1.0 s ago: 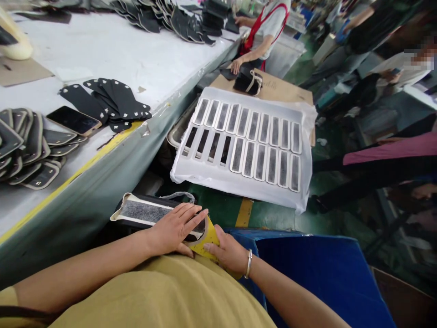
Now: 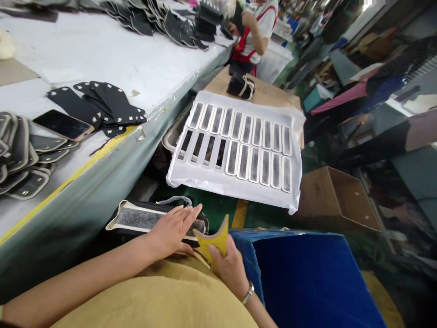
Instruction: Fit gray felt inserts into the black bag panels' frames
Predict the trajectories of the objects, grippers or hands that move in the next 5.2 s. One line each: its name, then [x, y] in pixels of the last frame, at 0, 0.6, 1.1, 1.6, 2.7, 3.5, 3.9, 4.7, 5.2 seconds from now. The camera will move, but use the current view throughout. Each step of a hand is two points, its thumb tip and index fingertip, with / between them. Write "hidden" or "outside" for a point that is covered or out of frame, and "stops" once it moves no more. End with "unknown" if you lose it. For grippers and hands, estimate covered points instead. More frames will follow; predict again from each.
yellow plastic scraper tool: [214, 244] [237, 225] [239, 219] [226, 207] [234, 233] [155, 201] [135, 197] stops
black bag with gray felt insert: [156, 221] [156, 219] [155, 218] [156, 221] [155, 223] [166, 223] [162, 220] [164, 224] [165, 225]
left hand: [191, 247]/[201, 207] [194, 244]/[204, 216] [195, 246]/[204, 217] [197, 249]/[206, 221] [92, 216]/[104, 210] [92, 198]/[125, 194] [93, 191]/[127, 191] [102, 203]/[130, 205] [110, 209]/[126, 208]
right hand: [212, 243]/[217, 239] [231, 215]/[224, 217] [231, 208]/[227, 211] [217, 203]/[213, 206] [231, 227]/[220, 224] [145, 191]/[156, 193] [122, 188]/[137, 191] [112, 195]/[129, 194] [112, 197]/[129, 196]

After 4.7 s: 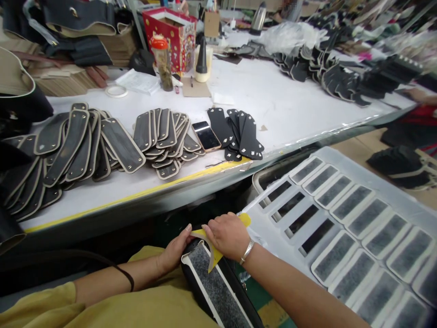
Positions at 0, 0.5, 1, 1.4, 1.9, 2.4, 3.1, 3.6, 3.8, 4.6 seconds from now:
yellow plastic scraper tool: [217, 242] [218, 244] [222, 262] [251, 295] outside [172, 321] outside outside outside [165, 306]
black bag with gray felt insert: [217, 290] [217, 291] [222, 299] [227, 302] [222, 303] [223, 300] [233, 309] [234, 303] [237, 300] [238, 294]
left hand: [191, 224]/[206, 241] [193, 235]/[200, 239] [201, 240]/[212, 236] [207, 246]/[215, 245] [174, 228]/[192, 231] [181, 224]/[204, 228] [190, 237]/[210, 246] [185, 270]/[212, 246] [199, 269]/[209, 264] [209, 239]/[205, 246]
right hand: [204, 227]/[213, 231] [203, 230]/[212, 233] [211, 240]/[216, 247] [248, 270]/[250, 277] outside [177, 300]/[170, 302] [188, 319]/outside [188, 310]/[174, 316] [184, 303]/[173, 309] [176, 284]/[164, 285]

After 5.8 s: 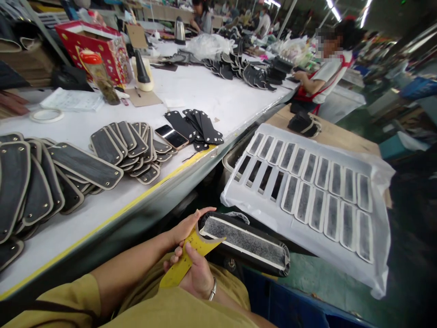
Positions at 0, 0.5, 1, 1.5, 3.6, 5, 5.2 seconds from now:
yellow plastic scraper tool: [188, 256] [198, 254] [211, 261] [240, 231] [206, 221] [321, 247] [332, 254]
black bag with gray felt insert: [243, 243] [248, 244] [251, 249] [253, 250] [242, 248] stops
left hand: [199, 209]/[215, 210] [208, 214]/[216, 214] [221, 221]/[217, 218] [202, 231]/[205, 213] [201, 240]/[204, 215] [281, 288]/[287, 254] [283, 288]/[288, 255]
right hand: [189, 242]/[183, 244] [193, 245]/[187, 254] [202, 250]/[202, 257] [232, 218]/[227, 224] [188, 221]/[186, 224] [315, 238]/[307, 242] unknown

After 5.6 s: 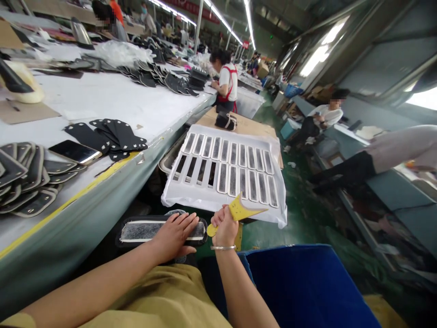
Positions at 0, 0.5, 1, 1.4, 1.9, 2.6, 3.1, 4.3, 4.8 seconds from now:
yellow plastic scraper tool: [235, 212] [227, 213] [198, 193] [199, 188] stops
black bag with gray felt insert: [158, 231] [158, 232] [173, 232] [164, 231] [164, 234] [157, 238] [165, 234] [136, 220] [136, 220]
left hand: [194, 251]/[199, 221] [194, 251]/[205, 226] [165, 249]/[179, 212] [126, 221]/[127, 205] [117, 221]/[132, 214] [116, 222]/[132, 217] [125, 226]/[134, 218] [101, 219]/[119, 211] outside
right hand: [225, 204]/[222, 208] [221, 206]/[218, 209] [201, 197]/[202, 190] [205, 190]/[203, 189] [203, 227]/[198, 218] [200, 242]/[199, 225] [205, 233]/[200, 225] unknown

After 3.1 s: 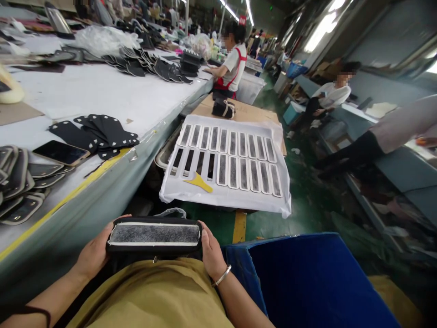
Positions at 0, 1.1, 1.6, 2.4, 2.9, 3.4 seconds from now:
black bag with gray felt insert: [155, 236] [100, 231] stops
black studded panel with beige trim: outside outside outside [139, 241] [137, 249] [96, 300]
left hand: [116, 227]/[128, 217] [88, 222]/[111, 212] outside [62, 244]/[59, 235] [81, 257]/[81, 243] [1, 312]/outside

